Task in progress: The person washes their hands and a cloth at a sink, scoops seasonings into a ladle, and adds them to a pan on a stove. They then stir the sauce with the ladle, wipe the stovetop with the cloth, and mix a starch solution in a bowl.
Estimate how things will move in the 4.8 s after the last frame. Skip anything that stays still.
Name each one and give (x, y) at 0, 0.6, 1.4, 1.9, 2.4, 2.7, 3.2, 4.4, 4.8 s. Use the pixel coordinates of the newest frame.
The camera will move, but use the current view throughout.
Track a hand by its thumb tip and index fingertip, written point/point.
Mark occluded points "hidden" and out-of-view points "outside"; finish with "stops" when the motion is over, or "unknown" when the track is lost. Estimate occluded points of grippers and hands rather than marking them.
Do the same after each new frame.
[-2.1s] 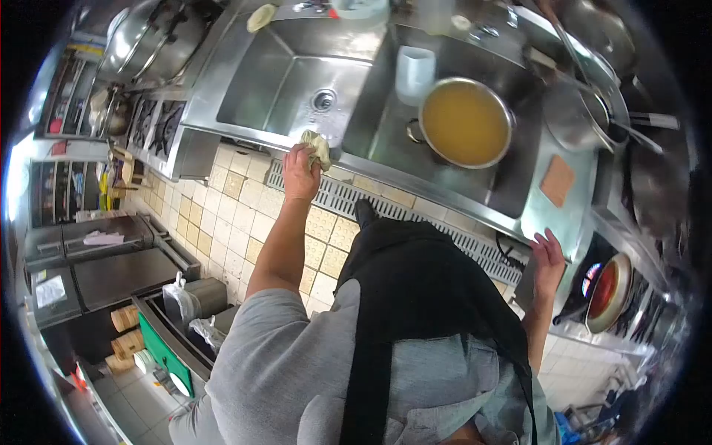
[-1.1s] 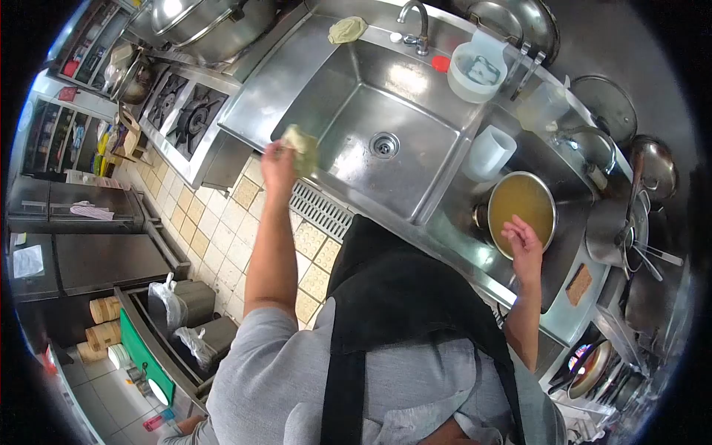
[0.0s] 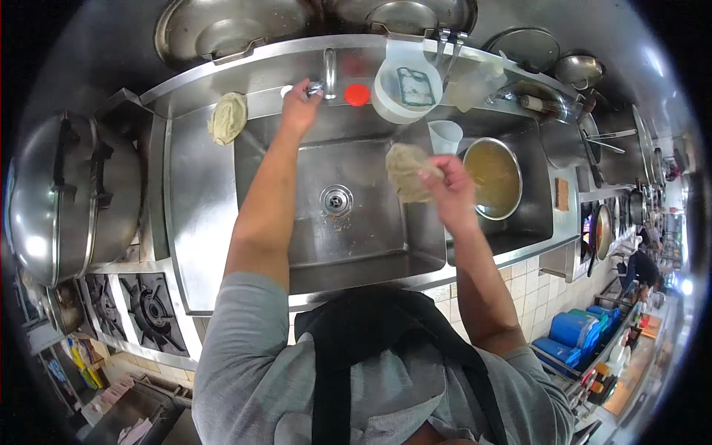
pale yellow cloth: (408, 172) (396, 82) (336, 149) (317, 145) (344, 164) (343, 166) (339, 169) (341, 151) (339, 149)
left hand: (320, 92)/(309, 82) (309, 78)/(314, 89) (313, 124)/(324, 116) (290, 115)/(303, 114) (330, 133)/(332, 132) (312, 110)/(323, 113) (324, 135)/(326, 126) (352, 122)/(340, 114) (349, 150)/(344, 142)
right hand: (423, 174)/(428, 165) (405, 97)/(403, 88) (319, 135)/(319, 128) (311, 121)/(317, 128) (340, 103)/(343, 115) (312, 115)/(318, 119) (324, 108)/(325, 111) (332, 148)/(327, 136) (326, 178)/(333, 167)

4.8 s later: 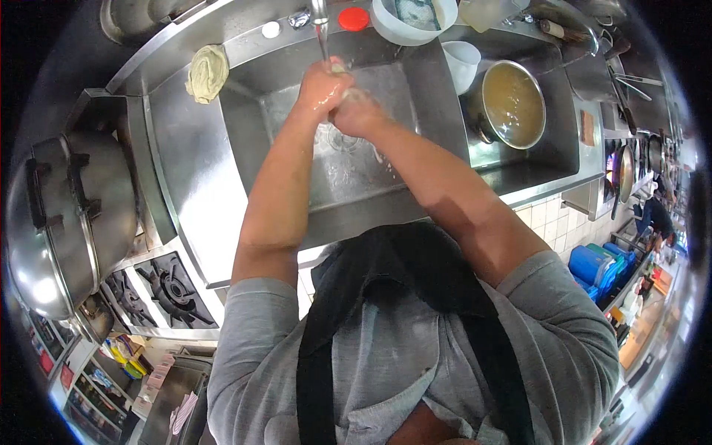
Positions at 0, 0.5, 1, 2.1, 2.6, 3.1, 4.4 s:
pale yellow cloth: (340, 80) (329, 57) (328, 69) (340, 69) (322, 78) (312, 77) (330, 63)
left hand: (353, 80)/(346, 72) (336, 38)/(328, 38) (322, 46)/(320, 44) (326, 62)/(324, 55) (298, 60)/(304, 46) (270, 46)/(272, 40) (348, 69)/(337, 53)
right hand: (331, 115)/(337, 101) (322, 78)/(326, 59) (328, 90)/(335, 85) (325, 38)/(331, 42) (329, 59)/(339, 61) (331, 77)/(343, 77) (320, 28)/(326, 46)

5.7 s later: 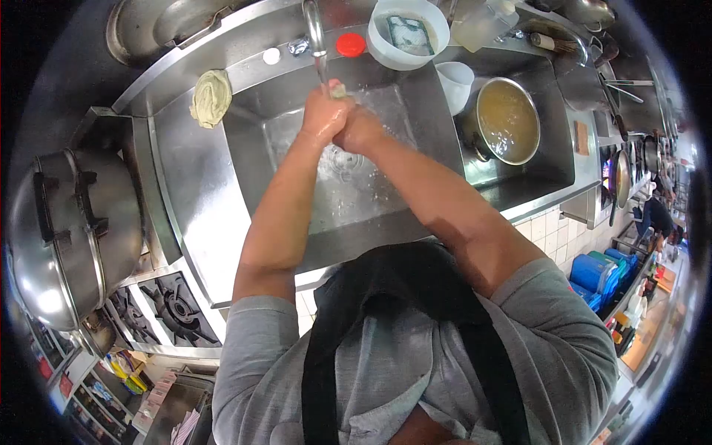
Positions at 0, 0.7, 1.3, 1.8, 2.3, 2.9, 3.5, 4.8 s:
pale yellow cloth: (338, 93) (329, 87) (319, 81) (324, 100) (329, 91) (316, 89) (333, 106) (362, 194)
left hand: (353, 100)/(336, 84) (343, 90)/(343, 90) (332, 77)/(315, 59) (340, 97)/(337, 89) (326, 73)/(325, 68) (282, 56)/(292, 59) (304, 45)/(295, 43) (392, 175)/(388, 186)
right hand: (325, 130)/(329, 112) (324, 138)/(327, 126) (312, 122)/(317, 97) (328, 150)/(326, 134) (318, 122)/(316, 110) (303, 85)/(302, 84) (333, 92)/(318, 97) (367, 215)/(370, 205)

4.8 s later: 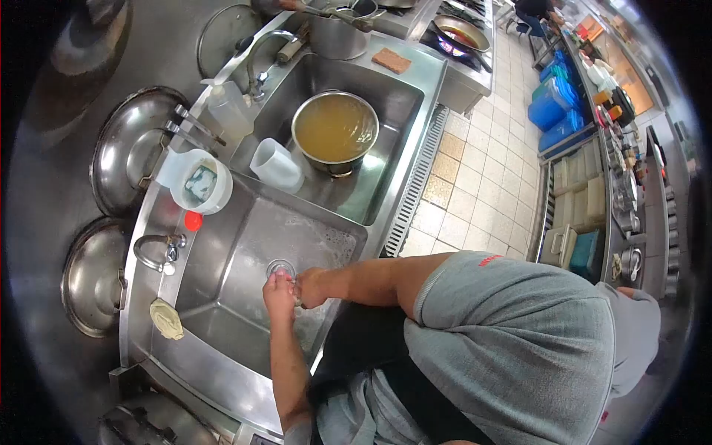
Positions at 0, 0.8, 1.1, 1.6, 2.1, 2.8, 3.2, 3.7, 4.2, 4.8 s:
pale yellow cloth: (296, 291) (330, 219) (375, 138) (431, 65) (431, 65) (431, 65) (431, 65) hidden hidden hidden
long steel ladle with wooden grip: (328, 13) (328, 13) (328, 13) (328, 13) (331, 7) (493, 15) (534, 61) (542, 101) (549, 94) (576, 101)
left hand: (280, 270)/(288, 278) (306, 206)/(295, 203) (371, 109)/(359, 106) (354, 23)/(375, 17) outside (524, 55)/(518, 47) (541, 72)/(537, 65) (547, 100)/(545, 100) (555, 93)/(553, 93) (583, 93)/(580, 98)
right hand: (302, 304)/(302, 295) (481, 204)/(480, 204) (502, 212)/(501, 215) (508, 248)/(507, 253) (507, 201)/(505, 206) (555, 189)/(554, 195) (600, 139)/(593, 141) (558, 195)/(558, 199) (617, 147)/(617, 149) (621, 203)/(620, 205)

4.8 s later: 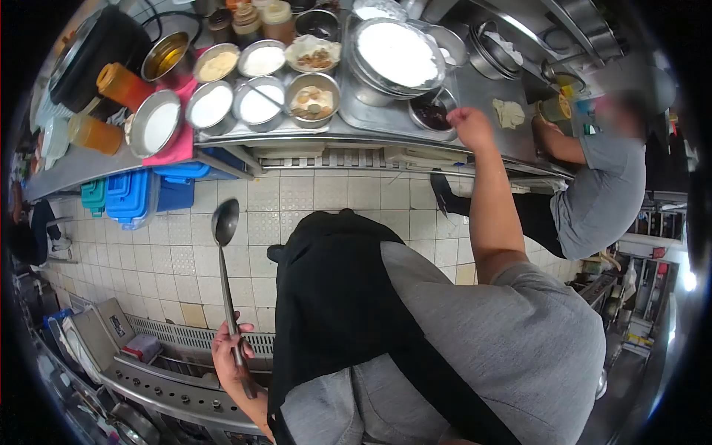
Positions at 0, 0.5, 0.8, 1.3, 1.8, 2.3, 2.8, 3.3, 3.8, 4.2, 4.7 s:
long steel ladle with wooden grip: (227, 295) (351, 237) (370, 217) (385, 212) (414, 206) (387, 219) (290, 267) (227, 294) (176, 300) (175, 269) (174, 250)
small thin metal spoon: (441, 113) (436, 92) (437, 98) (466, 111) (449, 129) (458, 114) (444, 118) (444, 112) stops
metal spoon with round tip: (270, 99) (270, 99) (270, 99) (270, 99) (270, 99) (270, 99) (270, 99) (270, 99) (266, 94) (261, 105) (254, 99)
left hand: (236, 336)/(237, 316) (338, 312)/(343, 278) (351, 288)/(358, 260) (369, 269)/(380, 248) (397, 256)/(407, 236) (369, 278)/(384, 253) (296, 334)/(305, 300) (243, 348)/(251, 316) (193, 352)/(201, 322) (193, 328)/(201, 297) (183, 309)/(195, 278)
right hand: (449, 118)/(449, 117) (446, 91)/(447, 85) (445, 88)/(448, 86) (484, 115)/(485, 114) (469, 134)/(470, 134) (480, 121)/(481, 121) (457, 109)/(459, 108) (312, 109)/(317, 105) (288, 105)/(289, 97) (281, 102)/(285, 98) (271, 119)/(264, 105)

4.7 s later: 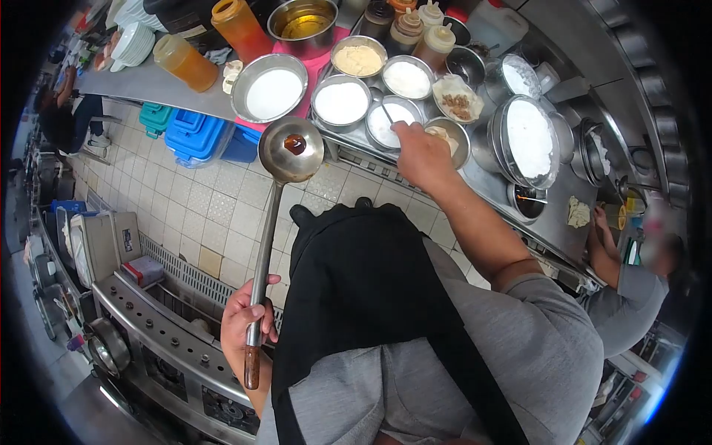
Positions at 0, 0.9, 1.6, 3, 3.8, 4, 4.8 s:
long steel ladle with wooden grip: (266, 247) (278, 254) (299, 255) (284, 248) (279, 245) (277, 246) (283, 230)
metal spoon with round tip: (390, 119) (404, 118) (414, 115) (361, 90) (377, 53) stops
left hand: (259, 309)/(275, 278) (276, 330)/(287, 293) (292, 330)/(305, 295) (280, 319)/(297, 282) (277, 318)/(293, 281) (276, 318)/(292, 281) (276, 306)/(295, 269)
right hand: (403, 151)/(401, 132) (414, 122)/(407, 120) (442, 112)/(430, 111) (375, 85)/(367, 85) (388, 48)/(383, 49) (386, 44)/(380, 46) (393, 50)/(386, 47)

